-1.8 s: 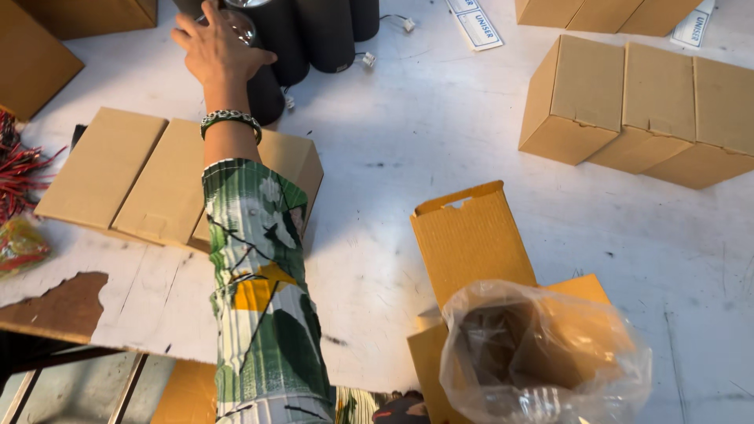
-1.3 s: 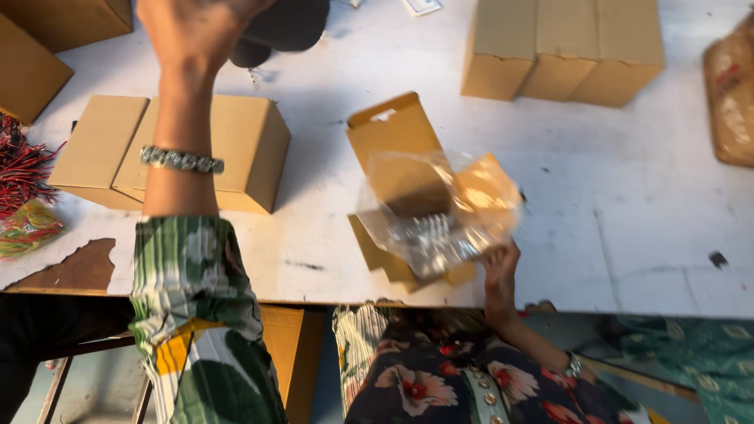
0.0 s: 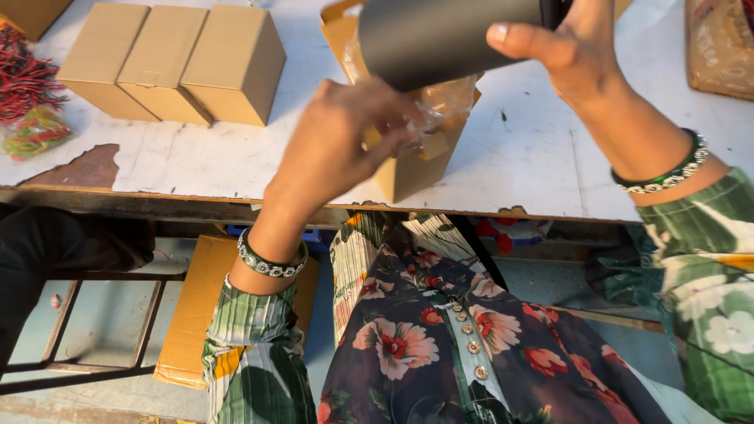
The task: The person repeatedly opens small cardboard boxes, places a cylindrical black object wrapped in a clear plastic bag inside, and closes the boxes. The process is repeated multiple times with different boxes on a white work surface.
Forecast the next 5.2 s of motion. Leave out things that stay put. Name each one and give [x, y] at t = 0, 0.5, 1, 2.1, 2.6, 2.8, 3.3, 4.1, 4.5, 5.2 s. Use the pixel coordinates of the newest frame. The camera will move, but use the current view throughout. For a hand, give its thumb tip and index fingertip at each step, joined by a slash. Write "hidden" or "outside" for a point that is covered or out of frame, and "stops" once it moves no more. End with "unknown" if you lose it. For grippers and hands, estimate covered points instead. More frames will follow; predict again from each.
black cylindrical lamp: [454, 38] [455, 55] [456, 71] [422, 90] stops
clear plastic bag: [424, 108] [415, 135] [435, 131] [427, 107] [430, 100] [422, 117] [425, 94] [431, 131] [424, 126] [408, 126]
left hand: [398, 130]/[398, 116] [375, 49]/[369, 49] [417, 30]/[413, 34] [380, 40]/[373, 41] [380, 17]/[375, 13] [416, 93]/[415, 82] [429, 136]/[421, 125] [427, 135]/[425, 121] [405, 119]/[400, 102] [396, 117]/[381, 76]

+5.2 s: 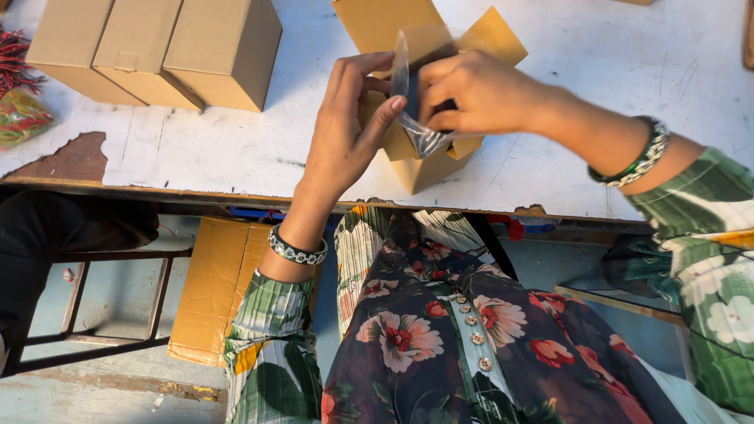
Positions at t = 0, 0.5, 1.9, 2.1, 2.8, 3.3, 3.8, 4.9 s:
small cardboard box: [430, 132] [437, 127] [437, 120] [435, 126] [432, 113] [434, 115] [445, 106] [457, 97]
clear plastic bag: [418, 112] [442, 99] [454, 111] [445, 120] [442, 112] hidden hidden hidden
left hand: [405, 105]/[388, 58] [415, 161]/[384, 23] [454, 108]/[454, 101] [443, 103]/[442, 98] [424, 79]/[407, 48] [431, 81]/[419, 36] [434, 143]/[440, 120] [440, 160]/[445, 144]
right hand: [434, 130]/[428, 125] [524, 97]/[516, 54] [500, 27]/[481, 20] [456, 72]/[435, 40] [447, 83]/[450, 46] [433, 156]/[431, 119] [448, 168]/[452, 179] [452, 176]/[453, 150]

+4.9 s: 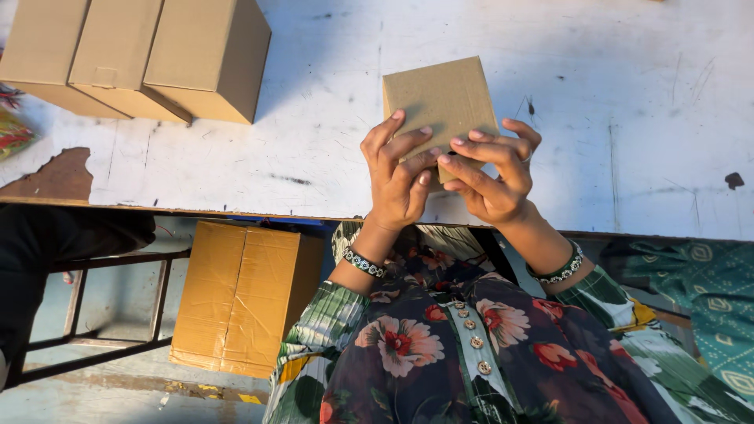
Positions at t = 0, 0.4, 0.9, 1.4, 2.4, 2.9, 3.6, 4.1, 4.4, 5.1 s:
small cardboard box: [439, 124] [431, 128] [433, 148] [460, 153] outside outside [632, 7] stops
small cardboard box: [206, 57] [206, 57] [206, 57] [206, 57] [206, 57] [206, 57] [329, 74] [493, 140] [499, 139] [512, 191]
left hand: [430, 171]/[434, 154] [420, 163]/[426, 148] [396, 145]/[408, 136] [329, 127]/[334, 120] [354, 156]/[350, 150] [366, 136]/[360, 129] [336, 123]/[296, 80] [394, 183]/[379, 154] [449, 185]/[430, 145] [465, 196]/[458, 151]
right hand: [443, 186]/[443, 160] [433, 165]/[438, 151] [425, 163]/[379, 80] [479, 183]/[396, 91] outside [563, 7]/outside [499, 160]/[510, 138] [479, 140]/[511, 87] [517, 194]/[536, 169] [474, 128]/[472, 113]

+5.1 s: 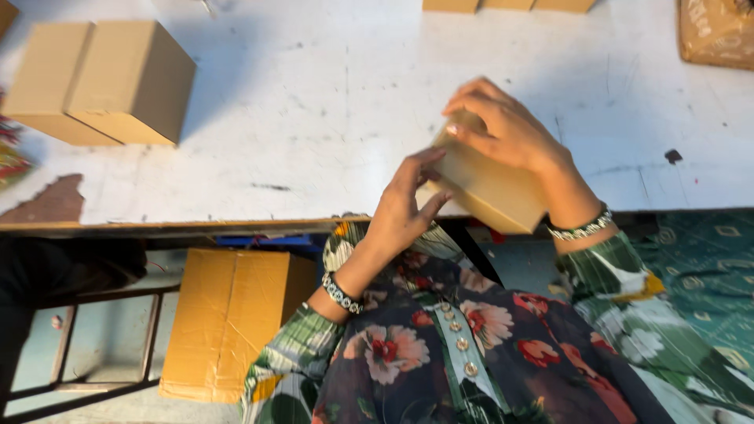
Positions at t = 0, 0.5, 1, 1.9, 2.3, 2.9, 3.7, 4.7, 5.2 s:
small cardboard box: [489, 177] [471, 139] [470, 141] [466, 138] [457, 142] [456, 153] [421, 132] [410, 128] [406, 125]
left hand: [448, 194]/[437, 150] [493, 224]/[517, 210] [461, 206]/[465, 173] [464, 192]/[435, 142] [451, 207]/[405, 99] [447, 220]/[401, 121] [434, 194]/[371, 115] [373, 113]/[362, 71] [354, 152]/[350, 134]
right hand: [451, 130]/[447, 118] [519, 107]/[510, 110] [503, 114]/[509, 127] [489, 145]/[494, 129] [465, 180]/[468, 110] [479, 158]/[467, 106] [484, 17]/outside [443, 96]/[442, 42] [460, 120]/[454, 80]

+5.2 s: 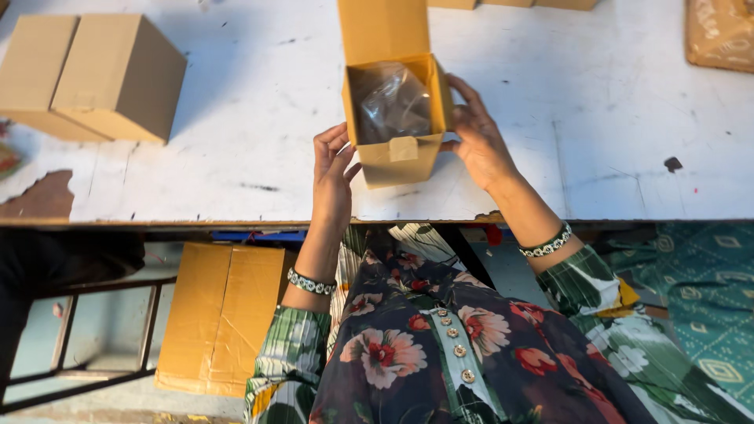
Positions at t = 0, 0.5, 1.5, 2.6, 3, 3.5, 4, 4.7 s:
clear plastic bag: [392, 104] [392, 104] [392, 104] [392, 104] [392, 104] [392, 104] [392, 104] [433, 102]
black cylindrical lamp: hidden hidden outside [283, 81] [283, 84] [209, 164] [498, 243] [549, 210]
black cylindrical lamp: hidden hidden outside [318, 56] stops
left hand: [348, 148]/[344, 130] [298, 141]/[302, 137] outside [297, 72]/outside [293, 79]/[249, 26] [165, 229]/[108, 187] [470, 278]/[435, 166] [412, 120]/[436, 91]
right hand: [455, 117]/[451, 75] [461, 166]/[464, 158] [490, 249]/[498, 243] [456, 162]/[459, 156] [462, 155]/[465, 150] [483, 138]/[482, 143] [578, 280]/[561, 174] [631, 231]/[570, 185]

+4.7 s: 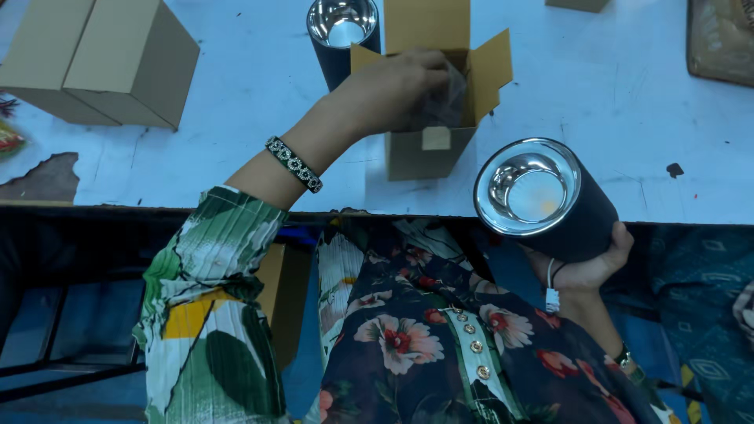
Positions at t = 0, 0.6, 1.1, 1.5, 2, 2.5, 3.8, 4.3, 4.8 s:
clear plastic bag: [438, 97] [431, 96] [419, 77] [421, 79] [427, 83] [431, 77] [415, 88] [404, 94] [417, 113]
black cylindrical lamp: [548, 203] [585, 175] [529, 200] [522, 201] [643, 70] hidden [491, 6] [459, 25] [445, 54]
left hand: [417, 114]/[441, 86] [428, 74]/[428, 68] [401, 94]/[393, 74] [417, 74]/[404, 66] [431, 14]/outside [411, 51]/[384, 47] [389, 48]/[366, 4] [350, 13]/[351, 17] [399, 14]/[386, 17]
right hand: [625, 225]/[566, 182] [662, 208]/[603, 167] [601, 222]/[557, 185] [586, 219]/[550, 190] [738, 135]/[688, 54] unknown

